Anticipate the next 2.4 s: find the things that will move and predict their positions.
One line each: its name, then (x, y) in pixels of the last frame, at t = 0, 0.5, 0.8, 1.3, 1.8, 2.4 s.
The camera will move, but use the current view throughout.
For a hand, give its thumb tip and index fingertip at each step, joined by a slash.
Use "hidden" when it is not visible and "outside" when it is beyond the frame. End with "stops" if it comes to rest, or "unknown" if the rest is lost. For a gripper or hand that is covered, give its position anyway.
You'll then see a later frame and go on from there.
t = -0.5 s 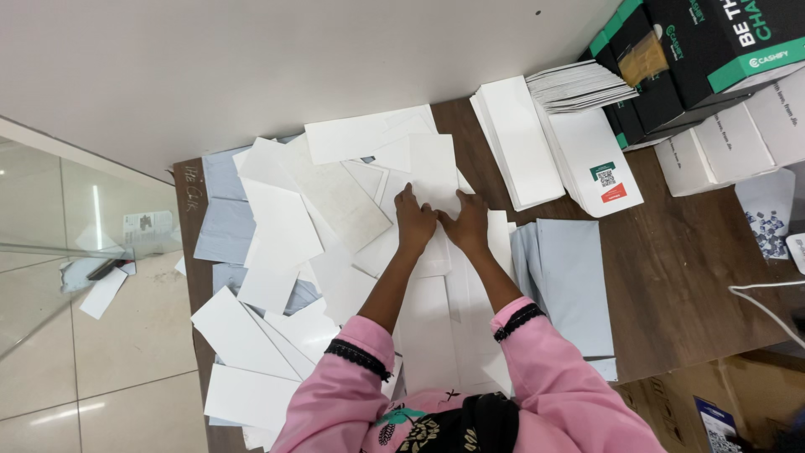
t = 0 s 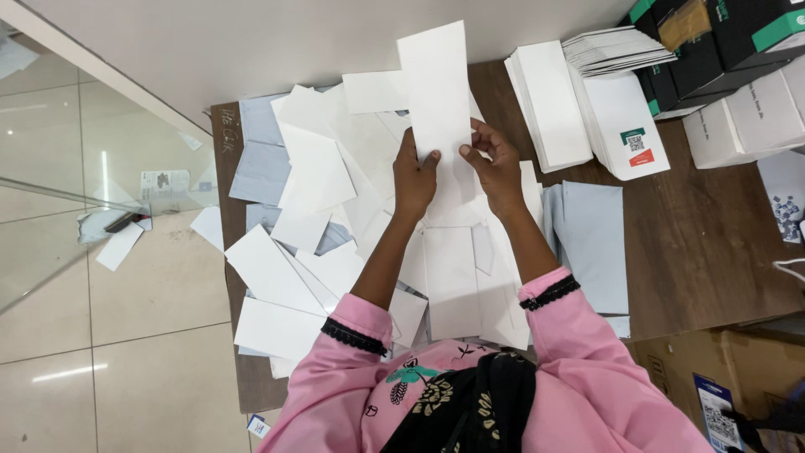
bunch of white envelopes: (440, 111) (457, 261) (454, 265) (514, 225) (506, 210) (502, 242)
left hand: (435, 154)/(427, 128) (453, 274)/(428, 246) (440, 266)/(421, 244) (510, 235)/(493, 209) (494, 237)/(481, 217) (495, 269)/(473, 247)
right hand: (459, 150)/(468, 123) (462, 281)/(481, 266) (459, 273)/(480, 252) (521, 227)/(536, 216) (493, 239)/(527, 218) (492, 271)/(532, 251)

